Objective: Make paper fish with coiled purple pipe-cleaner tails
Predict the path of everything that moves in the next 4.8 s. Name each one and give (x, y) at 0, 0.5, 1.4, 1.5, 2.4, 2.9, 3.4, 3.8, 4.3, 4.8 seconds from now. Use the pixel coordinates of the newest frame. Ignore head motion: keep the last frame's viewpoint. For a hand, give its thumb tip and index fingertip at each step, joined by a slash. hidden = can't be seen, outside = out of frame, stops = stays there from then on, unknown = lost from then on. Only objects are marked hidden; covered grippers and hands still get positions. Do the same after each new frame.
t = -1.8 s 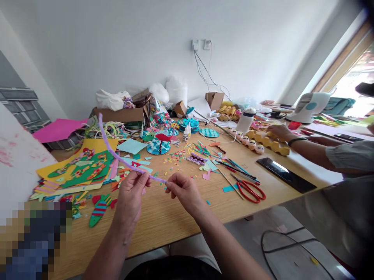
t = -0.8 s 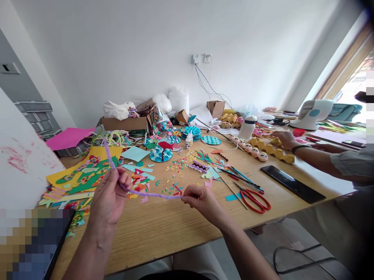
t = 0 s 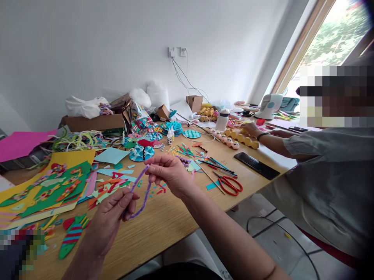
purple pipe cleaner: (133, 215) (138, 208) (137, 202) (135, 204) (137, 179) (133, 179) (129, 179) (133, 178) (130, 201) (143, 190)
left hand: (134, 195)/(138, 196) (141, 192)/(143, 197) (137, 193)/(139, 199) (133, 195)/(134, 200) (117, 197)/(117, 198) (116, 197)/(114, 196) (110, 189)/(106, 191) (116, 194)/(111, 192) (141, 189)/(140, 187) (140, 179)/(139, 182)
right hand: (147, 168)/(146, 165) (148, 167)/(148, 167) (144, 169)/(146, 171) (147, 166)/(149, 168) (154, 157)/(156, 161) (151, 161)/(154, 164) (149, 164)/(151, 167) (151, 161)/(153, 165) (132, 183)/(134, 189) (138, 184)/(137, 192)

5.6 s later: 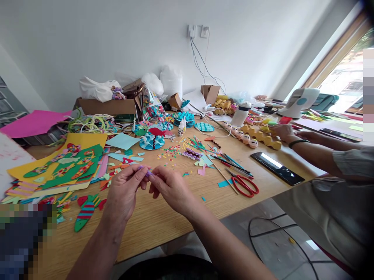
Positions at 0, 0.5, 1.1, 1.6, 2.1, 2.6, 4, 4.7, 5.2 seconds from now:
purple pipe cleaner: (148, 174) (151, 172) (157, 169) (155, 171) (156, 173) (154, 175) (149, 194) (145, 189) (143, 186)
red-handled scissors: (241, 183) (241, 183) (241, 183) (241, 183) (241, 183) (241, 183) (241, 183) (244, 175) (196, 192)
left hand: (148, 170)/(149, 169) (136, 175)/(136, 174) (137, 183)/(132, 179) (136, 186)/(130, 181) (139, 186)/(134, 183) (137, 187)/(133, 184) (159, 185)/(155, 185) (150, 177)/(150, 176) (148, 177)/(153, 176)
right hand: (149, 175)/(150, 185) (158, 179)/(159, 178) (177, 161)/(174, 157) (180, 158)/(176, 162) (180, 160)/(179, 160) (181, 159)/(180, 161) (206, 172)/(204, 173) (250, 180)/(250, 181) (193, 182)/(176, 200)

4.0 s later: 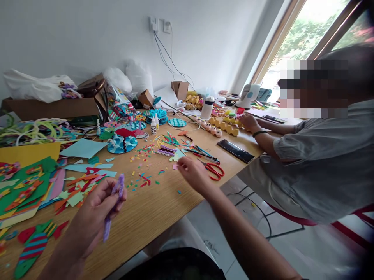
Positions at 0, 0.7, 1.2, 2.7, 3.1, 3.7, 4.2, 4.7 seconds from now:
purple pipe cleaner: (115, 204) (109, 200) (106, 197) hidden (126, 188) (108, 185) (111, 189) (143, 173)
short purple pipe cleaner piece: hidden hidden hidden hidden hidden (119, 179) (118, 188) (149, 172)
red-handled scissors: (213, 170) (212, 163) (158, 191) (145, 190) (146, 192) (176, 177) (212, 165) (214, 168)
left hand: (126, 192)/(122, 192) (115, 185)/(115, 184) (112, 186)/(118, 183) unknown
right hand: (179, 166)/(177, 168) (216, 166)/(217, 167) (158, 181)/(144, 203) (147, 178)/(138, 205) (143, 186)/(141, 208) (170, 173)/(171, 181) (212, 168)/(217, 172) (155, 181)/(151, 180)

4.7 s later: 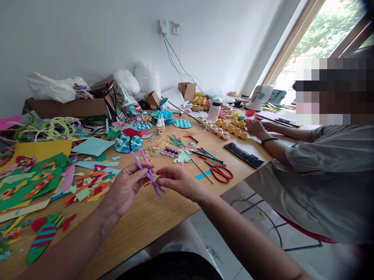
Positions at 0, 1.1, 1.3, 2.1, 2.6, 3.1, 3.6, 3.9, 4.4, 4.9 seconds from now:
purple pipe cleaner: (146, 173) (142, 165) (145, 164) (122, 160) (125, 159) (127, 160) (127, 161) (128, 163) stops
short purple pipe cleaner piece: (151, 173) (186, 171) (185, 171) (180, 168) stops
left hand: (150, 169)/(151, 166) (144, 163)/(143, 160) (148, 163)/(147, 161) (118, 154)/(117, 156) (119, 156)/(116, 158) (125, 157)/(126, 159) (126, 158)/(125, 161) (128, 161)/(128, 165) (127, 162)/(125, 167) (127, 163)/(126, 168)
right hand: (157, 182)/(154, 180) (189, 174)/(189, 177) (166, 168)/(165, 168) (132, 164)/(132, 168) (134, 160)/(135, 164) (130, 161)/(131, 166) (131, 161)/(133, 165) (132, 163)/(134, 166) (131, 163)/(134, 166) (136, 163)/(137, 167)

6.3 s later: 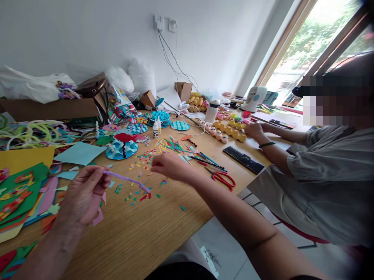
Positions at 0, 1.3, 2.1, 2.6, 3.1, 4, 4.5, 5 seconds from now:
purple pipe cleaner: (126, 179) (129, 186) (115, 199) (116, 201) (116, 210) (140, 185) (137, 152) (115, 154)
wooden skewer: hidden (120, 168) (124, 166) (125, 167) (123, 168) (123, 172) (130, 167) (137, 162)
left hand: (109, 170)/(102, 170) (114, 168)/(112, 166) (115, 170)/(113, 166) (112, 170)/(115, 168) (114, 169)/(115, 168) (123, 171)/(122, 171) (127, 176)/(127, 175) (110, 172)/(107, 171)
right hand: (153, 169)/(155, 170) (134, 167)/(132, 170) (135, 166)/(130, 168) (134, 167)/(131, 170) (130, 170)/(126, 170) (127, 176)/(125, 177) (128, 172)/(133, 175) (124, 177)/(123, 181)

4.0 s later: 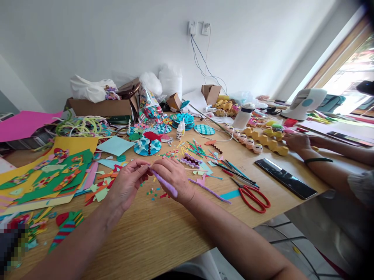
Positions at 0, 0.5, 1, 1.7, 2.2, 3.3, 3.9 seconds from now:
purple pipe cleaner: (164, 182) (164, 151) (146, 150) (139, 174) (146, 181) (147, 177) (149, 179)
wooden skewer: (152, 166) (160, 162) (167, 158) (175, 157) (179, 163) stops
left hand: (151, 166)/(149, 166) (153, 171)/(153, 171) (140, 165)/(137, 163) (138, 174)/(135, 172) (143, 171)/(141, 172) (146, 172)/(151, 170) (150, 169)/(150, 170)
right hand: (153, 171)/(150, 171) (154, 168)/(158, 172) (152, 172)/(151, 175) (141, 172)/(137, 178) (146, 170)/(145, 176) (149, 168)/(149, 175) (150, 168)/(147, 174)

